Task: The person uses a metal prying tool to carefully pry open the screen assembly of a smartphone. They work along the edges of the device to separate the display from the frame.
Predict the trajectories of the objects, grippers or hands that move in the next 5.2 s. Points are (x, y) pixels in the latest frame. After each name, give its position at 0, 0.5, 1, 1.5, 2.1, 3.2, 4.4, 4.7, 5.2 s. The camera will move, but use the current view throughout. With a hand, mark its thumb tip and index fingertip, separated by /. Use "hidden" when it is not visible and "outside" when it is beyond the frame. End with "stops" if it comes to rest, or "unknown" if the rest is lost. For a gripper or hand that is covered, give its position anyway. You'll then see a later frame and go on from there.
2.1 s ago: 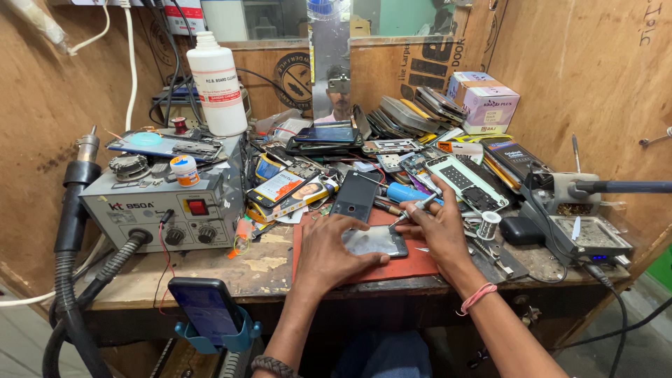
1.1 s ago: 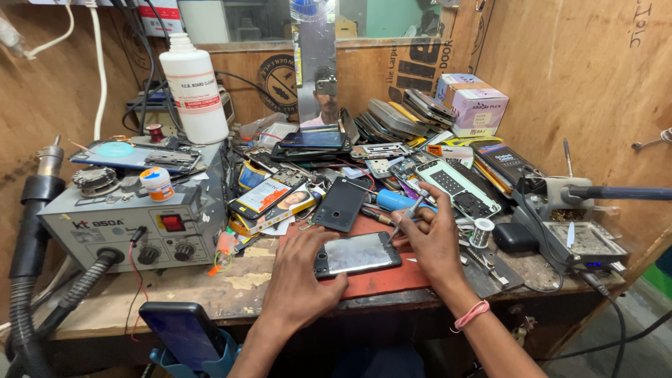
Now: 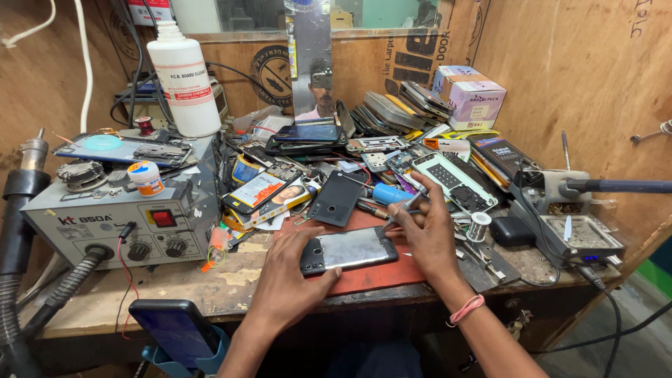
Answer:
slim metal screwdriver-like prying tool: (403, 211) (407, 212) (404, 212) (402, 210) (385, 210) (382, 214) (395, 211) (391, 209) (390, 207)
right hand: (393, 210)/(412, 177) (396, 209)/(413, 174) (392, 212)/(407, 175) (381, 217)/(395, 178) (370, 214)/(382, 175) (387, 215)/(377, 193) (381, 221)/(400, 175) (372, 224)/(387, 179) (377, 221)/(390, 175)

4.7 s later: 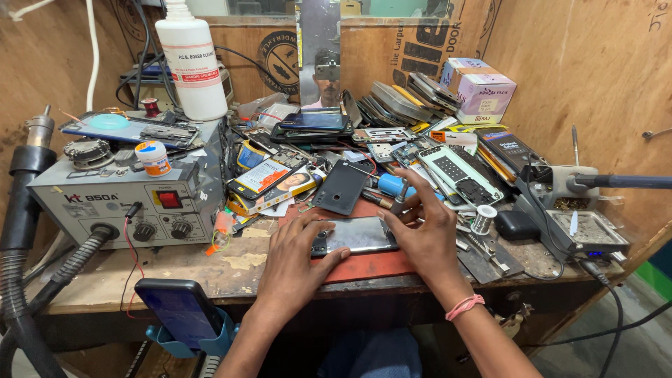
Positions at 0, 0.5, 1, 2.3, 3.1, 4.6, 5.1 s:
left hand: (346, 252)/(329, 224) (346, 253)/(329, 225) (342, 254)/(327, 221) (332, 257)/(323, 222) (330, 255)/(322, 222) (334, 255)/(326, 223) (333, 255)/(323, 208)
right hand: (380, 214)/(396, 169) (385, 211)/(400, 165) (404, 210)/(402, 163) (408, 209)/(406, 163) (408, 209)/(406, 161) (405, 210)/(411, 161) (408, 215)/(408, 163)

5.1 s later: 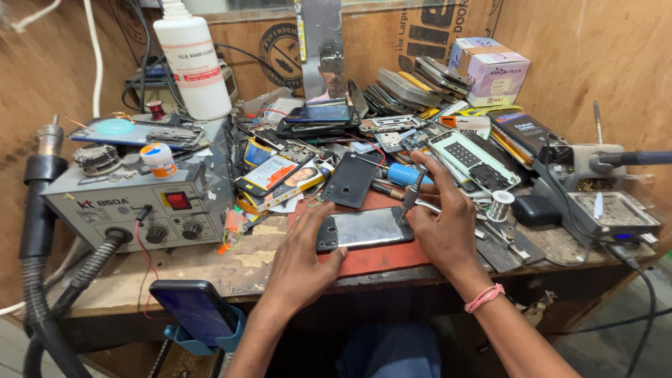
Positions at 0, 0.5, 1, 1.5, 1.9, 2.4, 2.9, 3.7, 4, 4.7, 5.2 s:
slim metal screwdriver-like prying tool: (413, 192) (413, 189) (423, 187) (387, 208) (397, 197) (413, 193) (416, 192) (422, 188) (429, 189) (421, 186) (420, 186)
left hand: (342, 248)/(330, 202) (345, 249)/(328, 202) (345, 250)/(330, 204) (356, 244)/(347, 226) (324, 231)/(318, 226) (276, 238)/(275, 231) (258, 234)/(268, 219) (354, 242)/(351, 229) stops
right hand: (417, 205)/(414, 151) (410, 200)/(415, 152) (409, 191)/(436, 152) (390, 204)/(395, 183) (401, 192)/(410, 174) (413, 184)/(427, 163) (417, 183)/(431, 165) (410, 190)/(436, 158) (419, 190)/(445, 151) (410, 191)/(429, 157) (407, 192)/(424, 153)

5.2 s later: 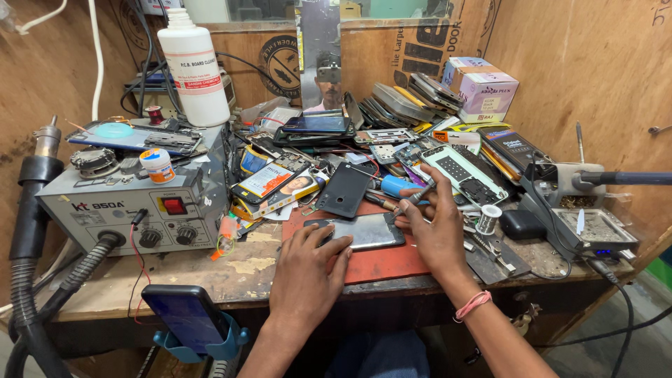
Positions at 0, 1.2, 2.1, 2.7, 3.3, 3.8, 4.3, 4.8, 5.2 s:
slim metal screwdriver-like prying tool: (416, 198) (388, 193) (395, 194) stops
right hand: (403, 204)/(421, 166) (374, 203)/(384, 163) (396, 195)/(401, 158) (406, 196)/(407, 156) (397, 198)/(405, 159) (396, 198)/(407, 158) (400, 199)/(407, 158) (391, 201)/(405, 161) (391, 202)/(405, 161)

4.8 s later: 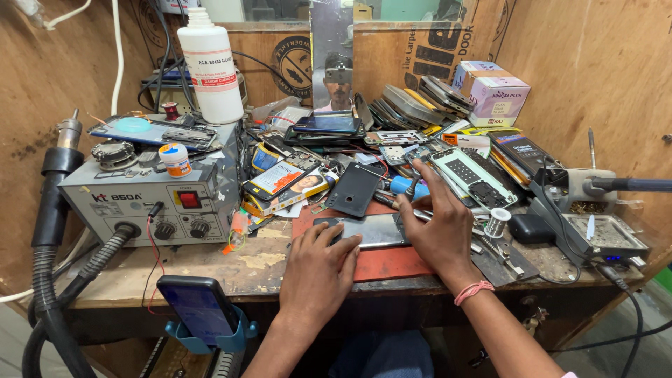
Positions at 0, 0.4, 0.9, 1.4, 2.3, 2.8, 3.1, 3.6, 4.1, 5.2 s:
right hand: (401, 200)/(417, 161) (401, 201)/(417, 161) (400, 201)/(416, 161) (408, 200)/(416, 158) (405, 198)/(420, 162) (400, 198)/(421, 161) (402, 198)/(419, 162) (414, 202)/(420, 161) (416, 200)/(419, 159) (410, 195)/(420, 163)

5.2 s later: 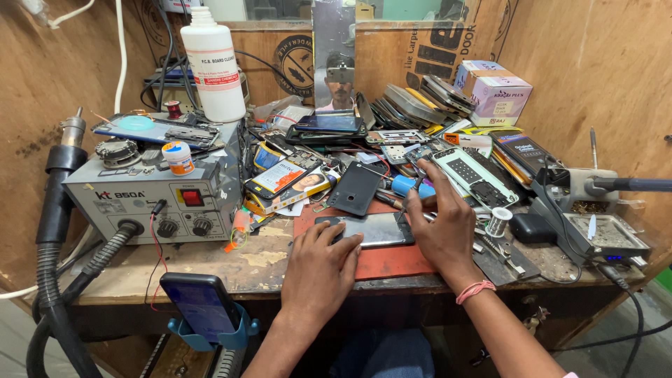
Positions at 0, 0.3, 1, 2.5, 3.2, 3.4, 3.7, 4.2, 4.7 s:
left hand: (356, 249)/(357, 238) (356, 249)/(358, 237) (355, 248)/(358, 237) (377, 230)/(368, 221) (376, 222)/(383, 210) (378, 226)/(383, 215) (377, 226)/(383, 218) stops
right hand: (411, 194)/(422, 161) (412, 196)/(423, 161) (407, 198)/(422, 159) (420, 191)/(445, 161) (411, 196)/(431, 162) (410, 197)/(430, 160) (411, 198)/(430, 160) (401, 199)/(416, 158) (400, 201)/(418, 159)

